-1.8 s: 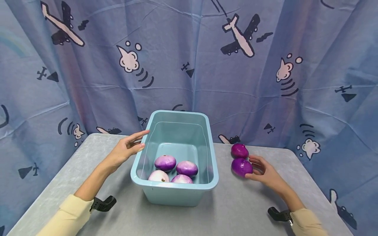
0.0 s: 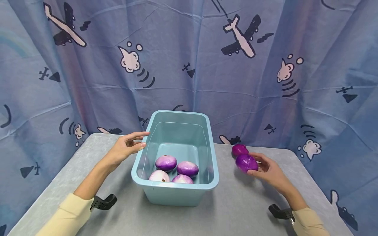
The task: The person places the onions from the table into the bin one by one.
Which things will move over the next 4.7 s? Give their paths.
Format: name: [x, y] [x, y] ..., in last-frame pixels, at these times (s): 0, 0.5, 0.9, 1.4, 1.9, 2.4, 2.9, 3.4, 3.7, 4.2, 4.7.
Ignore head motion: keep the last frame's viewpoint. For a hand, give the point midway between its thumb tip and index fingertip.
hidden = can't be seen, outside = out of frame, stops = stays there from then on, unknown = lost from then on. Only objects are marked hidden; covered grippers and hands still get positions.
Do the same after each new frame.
purple onion: [246, 163] [243, 153] [238, 145] [228, 137] [216, 134] [204, 135] [173, 176] stops
right hand: [254, 162] [253, 152] [248, 143] [237, 135] [224, 134] [212, 134] [215, 137] [231, 141] [241, 146] [250, 150] [260, 149]

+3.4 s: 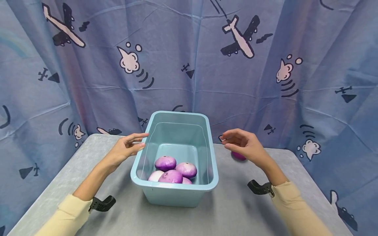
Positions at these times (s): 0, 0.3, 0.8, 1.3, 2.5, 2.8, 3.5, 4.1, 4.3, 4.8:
magenta onion: [239, 156] [239, 156] [239, 156] [239, 156] [240, 151] [240, 151] [243, 153] [247, 155] [247, 155] [244, 153]
right hand: [231, 142] [241, 146] [250, 150] [259, 149] [246, 149] [243, 150] [247, 151] [252, 154] [252, 154] [249, 151]

